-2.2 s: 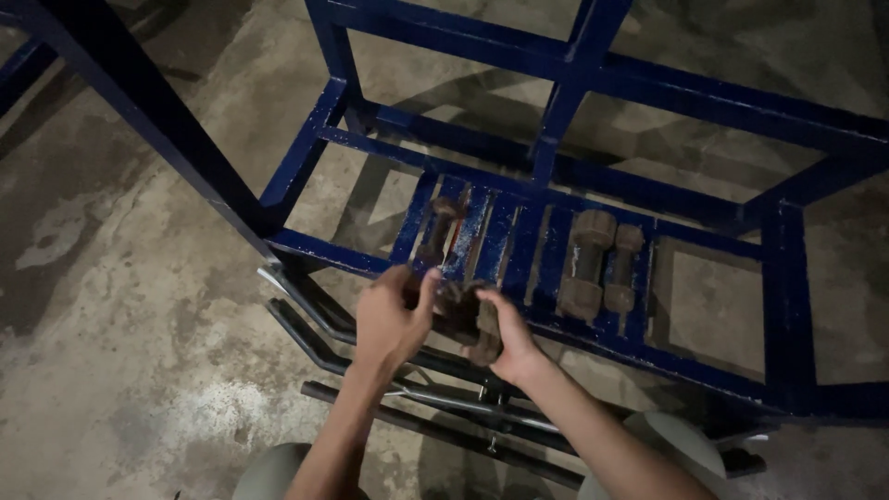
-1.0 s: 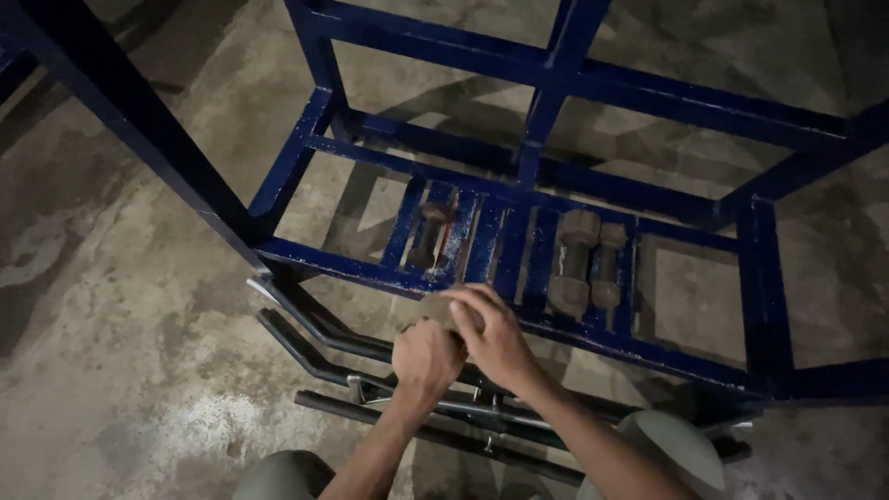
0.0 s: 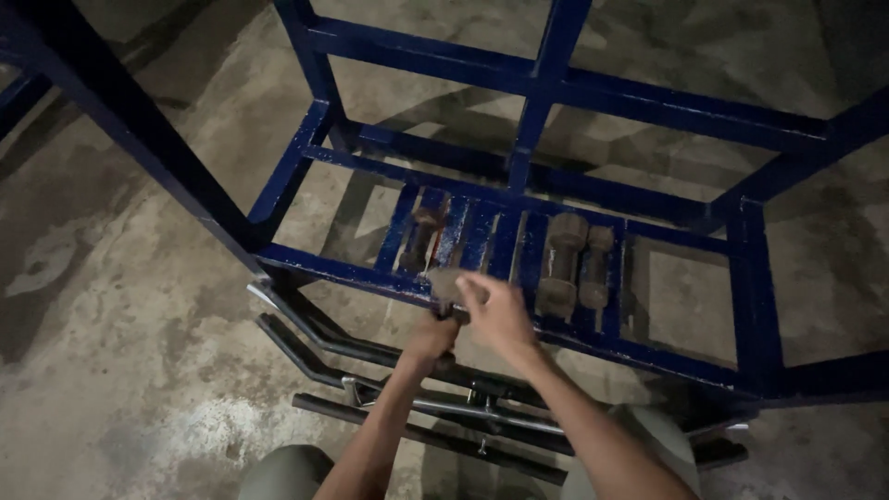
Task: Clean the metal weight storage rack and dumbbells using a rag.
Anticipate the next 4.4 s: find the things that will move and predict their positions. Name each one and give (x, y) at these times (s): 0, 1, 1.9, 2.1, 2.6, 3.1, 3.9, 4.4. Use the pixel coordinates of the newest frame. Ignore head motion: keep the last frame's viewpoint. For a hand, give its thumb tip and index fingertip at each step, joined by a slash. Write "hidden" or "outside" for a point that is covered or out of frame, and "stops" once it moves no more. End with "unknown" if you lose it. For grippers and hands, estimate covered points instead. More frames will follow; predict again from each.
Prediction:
gray-brown rag: (450, 285) (498, 257) (617, 237) (630, 242) (586, 243) (554, 272) (548, 227) (557, 207)
small rusty dumbbell: (443, 328) (410, 242) (418, 239) stops
large rusty dumbbell: (561, 265) (561, 265) (580, 245) (578, 249) (572, 265) (573, 238) (560, 252) (561, 247)
left hand: (460, 318)/(462, 320) (438, 246)/(431, 239) (590, 294)/(552, 255) (583, 293)/(544, 263) (544, 283)/(536, 276) (538, 282)/(526, 267) (533, 281)/(524, 278) (533, 279)/(523, 275)
right hand: (463, 286)/(464, 276) (507, 258)/(505, 247) (657, 221)/(653, 225) (673, 221)/(663, 228) (574, 257)/(582, 235) (550, 292)/(557, 274) (552, 243)/(547, 230) (556, 213)/(559, 208)

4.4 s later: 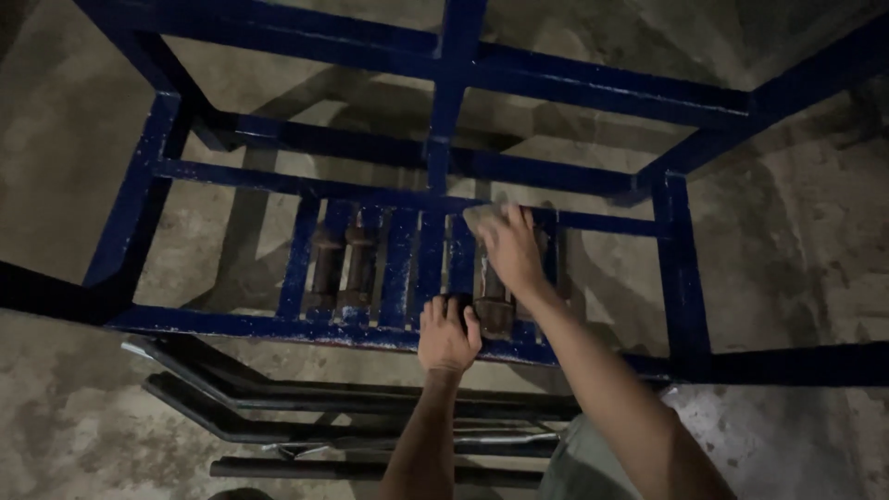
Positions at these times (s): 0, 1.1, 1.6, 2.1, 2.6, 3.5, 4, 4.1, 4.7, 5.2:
gray-brown rag: (485, 221) (565, 319) (564, 311) (559, 309) (467, 296) (478, 317) (468, 240) (465, 249) (458, 249) (460, 227)
large rusty dumbbell: (492, 285) (514, 294) (503, 283) (471, 284) (476, 275) (477, 287) (463, 290) (463, 288) (460, 289) (468, 292)
left hand: (467, 308)/(455, 301) (512, 322)/(481, 289) (492, 307)/(477, 298) (448, 302)/(448, 297) (442, 302)/(442, 300) (454, 302)/(440, 299) (456, 310)/(445, 295) stops
right hand: (484, 228)/(487, 221) (560, 327)/(572, 314) (559, 321)/(570, 311) (573, 327)/(579, 313) (456, 326)/(458, 308) (481, 328)/(487, 318) (470, 270)/(475, 249) (461, 277)/(461, 259) (476, 259)/(469, 239) (465, 252)/(457, 238)

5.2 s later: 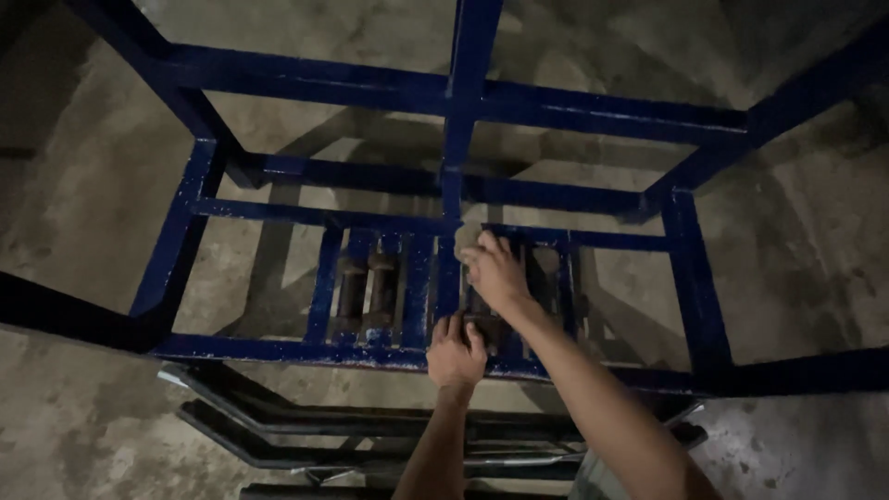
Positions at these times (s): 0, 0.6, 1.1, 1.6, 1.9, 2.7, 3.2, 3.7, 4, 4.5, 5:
gray-brown rag: (469, 240) (497, 267) (499, 289) (505, 310) (485, 282) (475, 251) (462, 232) (490, 299) (487, 301) stops
large rusty dumbbell: (479, 300) (475, 287) (479, 286) (477, 287) (476, 270) (450, 283) (446, 276) (448, 283) (447, 282) (415, 283) (403, 280)
left hand: (471, 321)/(461, 307) (469, 322)/(457, 307) (471, 318)/(452, 298) (482, 318)/(453, 296) (477, 320)/(459, 296) (449, 316)/(434, 297) (446, 313)/(433, 294) (471, 314)/(442, 301) (469, 318)/(439, 304) (411, 313)/(403, 305) (400, 313)/(376, 302)
right hand: (475, 264)/(467, 251) (498, 271)/(505, 255) (497, 304)/(501, 290) (505, 322)/(520, 309) (484, 301)/(491, 286) (476, 271)/(482, 251) (464, 236)/(469, 224) (486, 320)/(490, 303) (487, 332)/(489, 309) stops

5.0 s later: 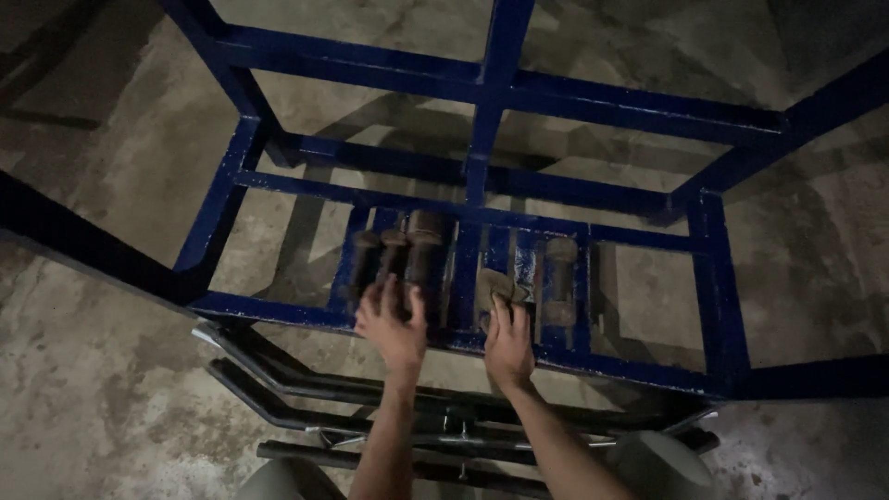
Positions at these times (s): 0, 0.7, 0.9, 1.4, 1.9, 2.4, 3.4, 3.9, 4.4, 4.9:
gray-brown rag: (495, 290) (498, 291) (495, 292) (612, 273) (579, 268) (561, 276) (503, 253) (505, 246) (502, 254) (479, 256)
medium rusty dumbbell: (560, 281) (560, 281) (560, 281) (560, 281) (550, 272) (503, 291) (502, 300) (499, 294) stops
left hand: (417, 291)/(394, 279) (416, 292)/(390, 275) (414, 292)/(387, 278) (514, 325)/(493, 301) (572, 321)/(549, 272) (521, 328)/(497, 295) (491, 320)/(485, 308) (494, 314)/(487, 288) (495, 314)/(489, 288) (495, 314)/(488, 298)
right hand: (493, 315)/(497, 296) (493, 315)/(497, 296) (492, 315)/(495, 297) (616, 282)/(610, 289) (590, 271)/(606, 265) (566, 279)/(580, 266) (508, 255)/(509, 243) (505, 263)/(503, 250) (501, 273)/(496, 260) (489, 277)/(479, 266)

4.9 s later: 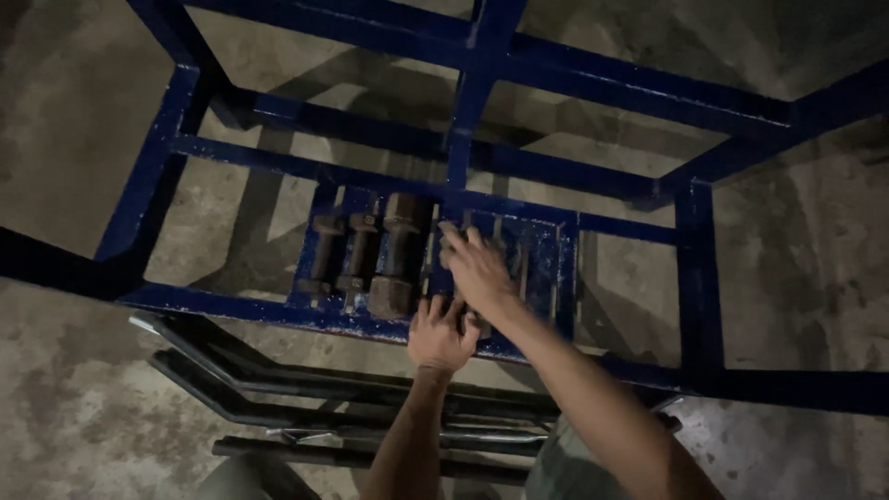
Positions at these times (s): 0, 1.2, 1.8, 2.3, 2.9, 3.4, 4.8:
gray-brown rag: (456, 246) (481, 238) (474, 264) (476, 279) (485, 298) (486, 314) (510, 301)
medium rusty dumbbell: (468, 287) (475, 286) (471, 290) (474, 277) (469, 280) (472, 287) (503, 303)
left hand: (471, 311)/(463, 292) (470, 312)/(465, 279) (471, 311)/(461, 281) (471, 305)/(450, 272) (467, 312)/(460, 280) (445, 304)/(441, 278) (495, 311)/(453, 287)
right hand: (466, 269)/(455, 257) (488, 244)/(495, 247) (482, 295)/(470, 272) (474, 302)/(469, 289) (481, 308)/(481, 293) (487, 350)/(479, 323) (518, 308)/(526, 293)

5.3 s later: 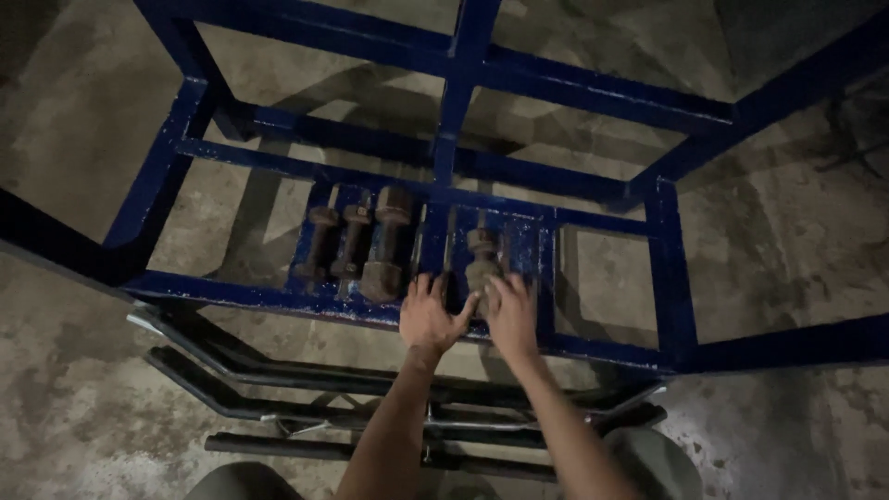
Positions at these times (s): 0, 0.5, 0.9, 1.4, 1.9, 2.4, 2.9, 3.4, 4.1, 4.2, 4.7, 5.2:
gray-brown rag: (482, 276) (484, 281) (469, 202) (464, 217) (485, 264) (482, 251) (468, 304) (495, 308) (500, 293) (500, 290) (504, 280) (474, 332)
medium rusty dumbbell: (482, 260) (482, 260) (482, 260) (482, 260) (482, 260) (482, 260) (482, 260) (489, 266) (443, 253) stops
left hand: (475, 295)/(440, 273) (462, 297)/(440, 272) (485, 307)/(465, 262) (483, 306)/(466, 272) (473, 292)/(445, 276) (510, 268)/(488, 247) (468, 307)/(459, 304) (506, 264)/(472, 267) (450, 252)/(433, 244) (451, 251)/(434, 243) (452, 262)/(436, 245) (466, 312)/(472, 307)
right hand: (492, 294)/(488, 276) (486, 313)/(473, 286) (485, 234)/(474, 210) (469, 245)/(467, 239) (493, 268)/(491, 256) (511, 273)/(499, 283) (507, 284)/(502, 288) (509, 285)/(508, 282) (506, 283)/(507, 282) (505, 283)/(506, 283) (500, 283)/(508, 280) (496, 293)/(489, 288)

